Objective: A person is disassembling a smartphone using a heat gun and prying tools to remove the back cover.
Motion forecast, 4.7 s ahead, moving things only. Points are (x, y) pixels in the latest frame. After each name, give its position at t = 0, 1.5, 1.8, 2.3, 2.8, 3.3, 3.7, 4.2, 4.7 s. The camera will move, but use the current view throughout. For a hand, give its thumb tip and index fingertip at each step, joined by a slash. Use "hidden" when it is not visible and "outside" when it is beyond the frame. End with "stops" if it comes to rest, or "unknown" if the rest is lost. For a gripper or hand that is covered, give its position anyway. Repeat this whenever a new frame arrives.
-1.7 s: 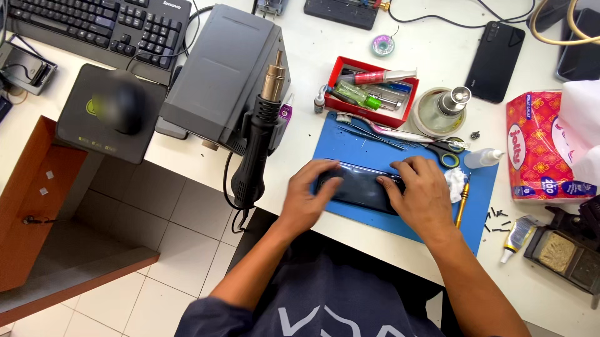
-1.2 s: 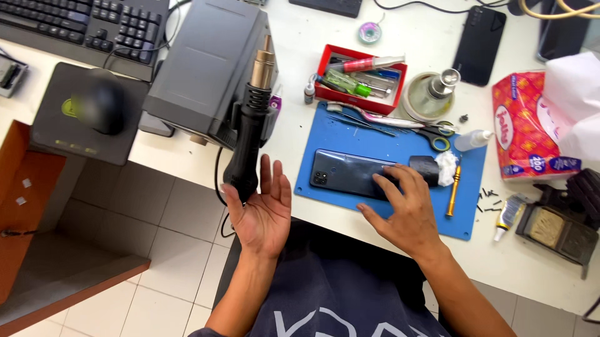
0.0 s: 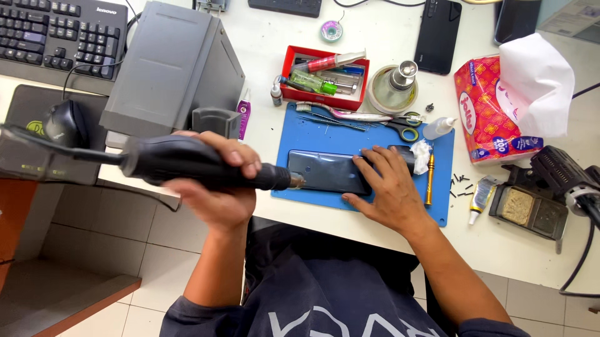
black heat gun: (217, 168) (341, 116) (324, 111) (334, 112) (392, 136) (395, 111) (378, 115) (319, 109) (341, 93)
left hand: (167, 189)/(192, 132) (300, 175)/(291, 148) (281, 172)/(280, 149) (283, 168)/(281, 144) (330, 185)/(319, 151) (297, 166)/(299, 140) (307, 169)/(306, 146) (245, 165)/(269, 135) (282, 168)/(278, 135)
right hand: (344, 195)/(353, 158) (336, 141)/(339, 98) (290, 126)/(301, 116) (305, 125)/(313, 116) (354, 141)/(366, 128) (355, 126)/(363, 122) (343, 129)/(349, 125) (281, 134)/(289, 132) (298, 102)/(306, 113)

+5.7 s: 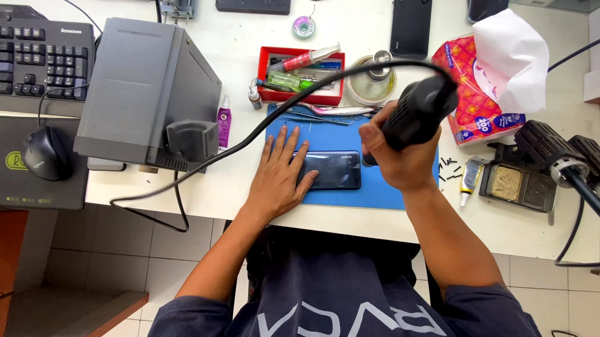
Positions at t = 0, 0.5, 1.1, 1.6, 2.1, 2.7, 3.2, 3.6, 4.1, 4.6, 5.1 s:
black heat gun: (412, 117) (393, 109) (365, 101) (302, 94) (276, 109) (283, 125) (278, 136) (361, 121) (421, 112) (410, 118) (407, 102)
left hand: (319, 173)/(309, 143) (311, 169)/(304, 142) (282, 158)/(279, 130) (243, 157)/(259, 127) (236, 157)/(256, 130) (244, 156)/(265, 128) (248, 160)/(276, 136) (273, 161)/(279, 135) (328, 181)/(318, 146) stops
right hand: (362, 128)/(371, 127) (348, 119)/(356, 122) (322, 114)/(331, 119) (267, 115)/(277, 124) (239, 124)/(248, 130) (246, 149)/(255, 154) (255, 152)/(264, 157) (316, 143)/(326, 144) (364, 121)/(373, 124) (360, 127)/(368, 127) (360, 106)/(366, 119)

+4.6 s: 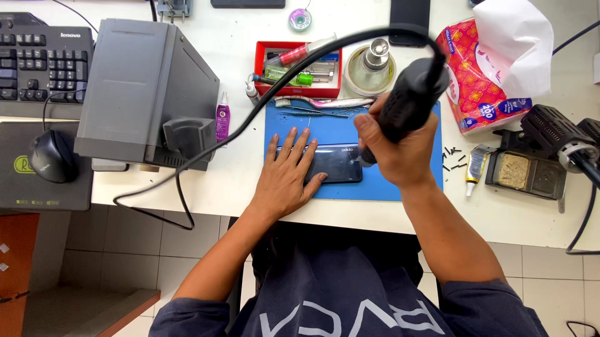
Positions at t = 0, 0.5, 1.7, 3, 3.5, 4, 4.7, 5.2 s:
black heat gun: (407, 106) (404, 89) (297, 119) (388, 96) (430, 118) (399, 120) (330, 110) (175, 189)
left hand: (326, 174)/(316, 141) (325, 174)/(315, 140) (228, 161)/(254, 123) (318, 170)/(303, 136) (326, 179)/(316, 141) (324, 176)/(315, 142) (267, 173)/(259, 144) (272, 219)/(266, 197)
right hand: (356, 117)/(365, 117) (356, 96)/(362, 109) (267, 140)/(278, 141) (343, 106)/(353, 108) (379, 125)/(386, 122) (351, 130)/(359, 128) (272, 133)/(284, 117) (138, 211)/(135, 214)

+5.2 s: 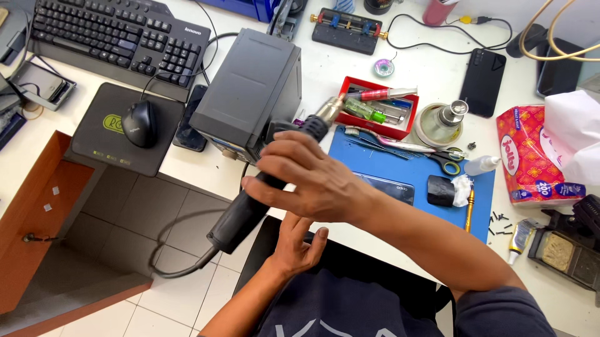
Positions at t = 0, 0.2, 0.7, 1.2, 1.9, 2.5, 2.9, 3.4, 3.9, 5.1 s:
black heat gun: (279, 173) (268, 155) (279, 144) (283, 134) stops
thin black pry card: (441, 191) (441, 191) (441, 191) (441, 191) (441, 191) (441, 191) (441, 191) (441, 188) (437, 190) (427, 175)
left hand: (324, 230)/(325, 208) (329, 231)/(334, 215) (331, 220)/(337, 211) (334, 215)/(340, 213) (346, 209)/(350, 197) (364, 199)/(368, 179) (350, 199)/(349, 176) (362, 209)/(344, 170) (369, 204)/(354, 168) (389, 213)/(382, 178)
right hand: (256, 180)/(253, 183) (254, 177)/(240, 180) (261, 169)/(258, 174) (267, 161)/(266, 161) (283, 162)/(271, 161) (310, 171)/(296, 169) (340, 180)/(331, 172) (445, 191)/(448, 176) (436, 198)/(443, 174) (422, 175)/(415, 168)

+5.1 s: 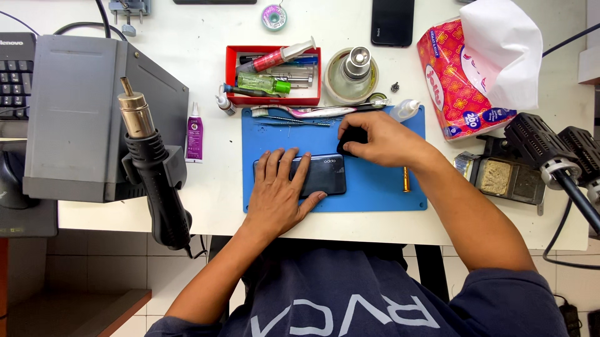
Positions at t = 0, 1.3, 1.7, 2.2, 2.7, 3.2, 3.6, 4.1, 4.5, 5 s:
left hand: (324, 194)/(309, 155) (325, 192)/(334, 157) stops

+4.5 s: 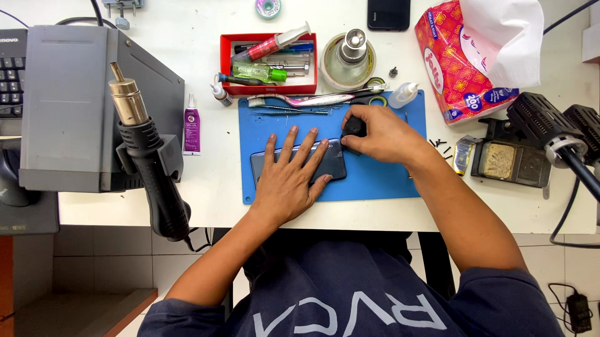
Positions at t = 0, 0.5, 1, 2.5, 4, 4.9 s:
right hand: (348, 137)/(343, 128) (348, 136)/(344, 126) (347, 141)/(344, 132) (346, 140)/(342, 111) (351, 148)/(343, 140) (352, 148)/(343, 141)

